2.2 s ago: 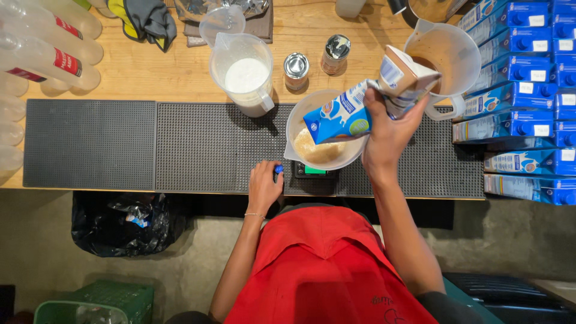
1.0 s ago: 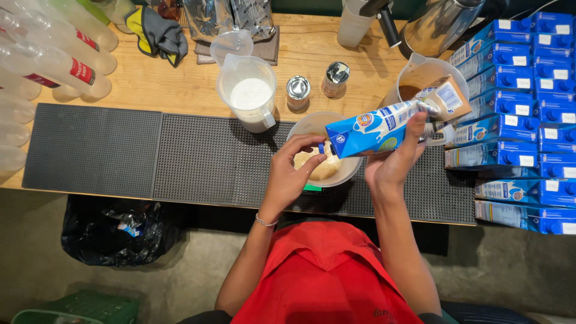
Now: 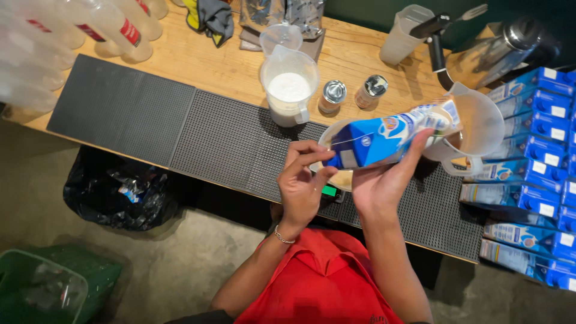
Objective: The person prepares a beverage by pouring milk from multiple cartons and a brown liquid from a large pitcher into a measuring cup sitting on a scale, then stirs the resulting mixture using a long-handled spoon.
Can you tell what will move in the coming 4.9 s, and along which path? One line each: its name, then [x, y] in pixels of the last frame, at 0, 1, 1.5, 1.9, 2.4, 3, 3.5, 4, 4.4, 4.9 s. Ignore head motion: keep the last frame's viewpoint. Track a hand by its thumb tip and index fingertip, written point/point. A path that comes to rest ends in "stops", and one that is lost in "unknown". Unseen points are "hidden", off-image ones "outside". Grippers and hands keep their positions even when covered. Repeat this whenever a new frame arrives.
blue milk carton: [392, 137] [209, 196] [124, 196] stops
blue milk carton: [513, 198] [513, 198] [513, 198] [513, 198] [513, 198] [490, 236] [428, 296] [361, 265] [343, 243] [362, 219]
small blue screw cap: hidden hidden hidden hidden hidden hidden [497, 291] [372, 244] [316, 202] [282, 177]
left hand: [335, 170]/[330, 148] [138, 247]/[125, 246] [128, 216]/[118, 211] [241, 211]/[246, 202] [440, 231]/[456, 215] [482, 253]/[509, 227] [438, 292]/[454, 283] [366, 254]/[366, 233] [345, 228]/[324, 225] [279, 172]/[284, 175]
right hand: [426, 134]/[400, 113] [125, 203]/[148, 210] [111, 201]/[123, 193] [245, 205]/[243, 197] [453, 232]/[464, 226] [513, 254]/[509, 241] [401, 259]/[379, 237] [360, 290]/[361, 234] [332, 261]/[357, 226] [352, 219]/[372, 216]

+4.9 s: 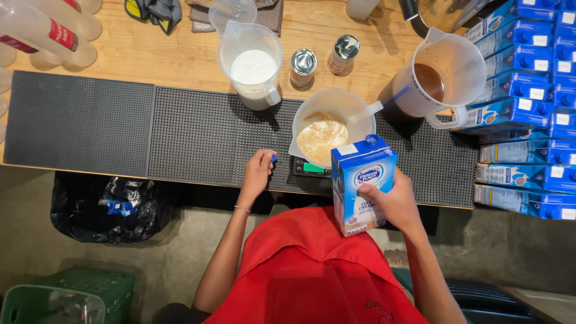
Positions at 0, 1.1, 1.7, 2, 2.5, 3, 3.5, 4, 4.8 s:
blue milk carton: [363, 186] [363, 126] [364, 109] [370, 103] [373, 103] [389, 107] [385, 108] [384, 110] [390, 112]
small blue screw cap: [273, 158] [280, 170] stops
left hand: [269, 154]/[275, 156] [364, 162]/[349, 100] [381, 136]/[350, 97] [387, 124]/[354, 92] [391, 111]/[357, 92] [394, 127]/[372, 81] [382, 144]/[372, 93] [379, 147]/[374, 93] [371, 111]/[385, 85]
right hand: [352, 189]/[372, 181] [421, 147]/[386, 111] [363, 135]/[378, 99] [382, 119]/[386, 91] [393, 107]/[383, 104] [439, 114]/[410, 81] [414, 99]/[391, 80] [430, 95]/[395, 95] [370, 105]/[392, 85]

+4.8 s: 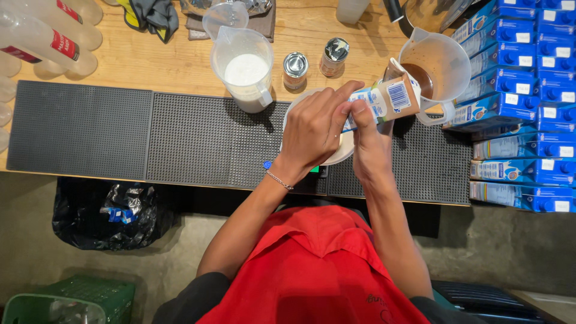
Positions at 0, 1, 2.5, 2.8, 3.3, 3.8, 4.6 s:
blue milk carton: [373, 106] [357, 101] [386, 99] [376, 97] [254, 130] [152, 201] [47, 250]
small blue screw cap: [267, 165] hidden hidden [317, 130] [239, 175] hidden hidden
left hand: [349, 102]/[362, 77] [268, 166]/[272, 158] [323, 132]/[324, 127] [320, 135]/[318, 126] [253, 191]/[257, 185] [169, 234]/[162, 230] [170, 224]/[172, 205]
right hand: [351, 98]/[375, 80] [377, 95]/[390, 76] [421, 89]/[399, 82] [416, 85]/[391, 70] [311, 83]/[279, 109] [183, 164]/[183, 184] [178, 231]/[174, 210]

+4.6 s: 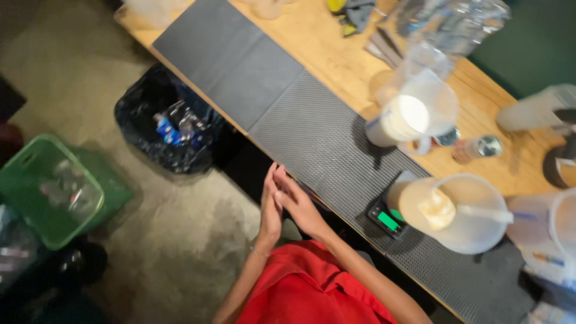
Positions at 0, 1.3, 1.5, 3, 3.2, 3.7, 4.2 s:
blue milk carton: hidden outside outside [481, 291] [498, 296] [509, 283] [566, 253]
small blue screw cap: hidden outside outside [358, 196] [358, 192] [401, 197] [401, 197]
left hand: [267, 180]/[271, 164] outside outside [358, 191]/[359, 194] [359, 193]/[360, 188] [452, 307]/[516, 262] [506, 256]/[514, 200]
right hand: [276, 192]/[277, 171] outside outside [440, 287]/[442, 277] [465, 266]/[437, 273] [464, 237]/[429, 246] [529, 296]/[526, 224]

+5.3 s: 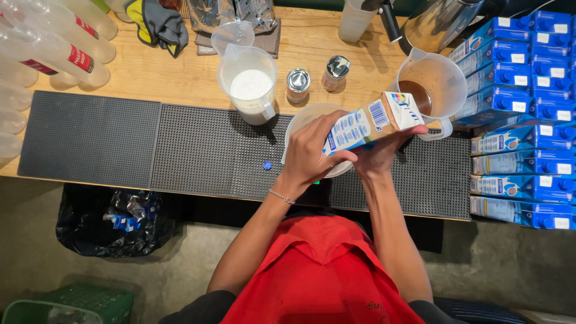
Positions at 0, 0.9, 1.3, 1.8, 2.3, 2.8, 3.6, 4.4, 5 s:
blue milk carton: [373, 124] [374, 118] [370, 125] [373, 132] [374, 130] [398, 132] [406, 145] [167, 183] [131, 222]
small blue screw cap: [267, 166] [267, 166] [267, 166] [263, 149] [259, 136] [314, 138] [328, 148] [156, 238] hidden
left hand: [359, 161]/[348, 109] [347, 132]/[352, 101] [265, 124]/[269, 110] [267, 169]/[270, 162] [256, 140]/[255, 140] [317, 147]/[314, 128] [329, 151]/[329, 137] [164, 239]/[144, 238] [160, 150]/[140, 136]
right hand: [417, 124]/[394, 91] [341, 134]/[395, 105] [379, 121]/[416, 108] [373, 132]/[398, 118] [384, 135]/[409, 119] [415, 130]/[416, 114] [423, 150]/[421, 127] [170, 166]/[168, 166] [160, 135]/[173, 118]

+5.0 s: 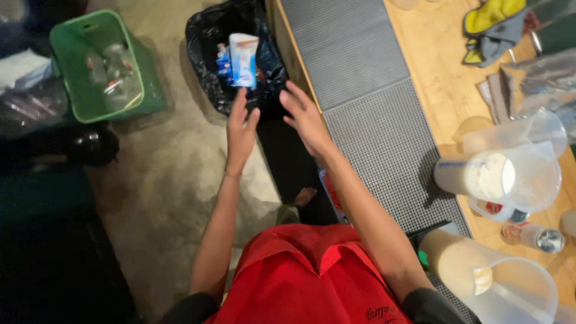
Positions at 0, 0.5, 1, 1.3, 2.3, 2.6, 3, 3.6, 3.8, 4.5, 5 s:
blue milk carton: outside outside outside outside outside [534, 304] [419, 259] [411, 232] [405, 226] [429, 224] [437, 225]
small blue screw cap: hidden hidden hidden hidden [524, 292] [525, 279] hidden hidden hidden [400, 209] [339, 169]
left hand: [255, 113]/[240, 93] [344, 203]/[347, 190] [518, 239]/[537, 228] [561, 195]/outside outside [533, 292]/[520, 272] [429, 231]/[402, 223] [393, 217]/[427, 233] [407, 217]/[430, 219] [419, 221]/[413, 205] [340, 175]/[343, 164]
right hand: [278, 99]/[284, 86] [358, 199]/[353, 186] [536, 252]/[541, 244] [557, 242]/[561, 233] [521, 273]/[468, 255] [477, 276]/[427, 282] [399, 271]/[398, 242] [363, 245]/[391, 224] [377, 250]/[395, 221] [405, 245]/[421, 213] [431, 229]/[432, 217]

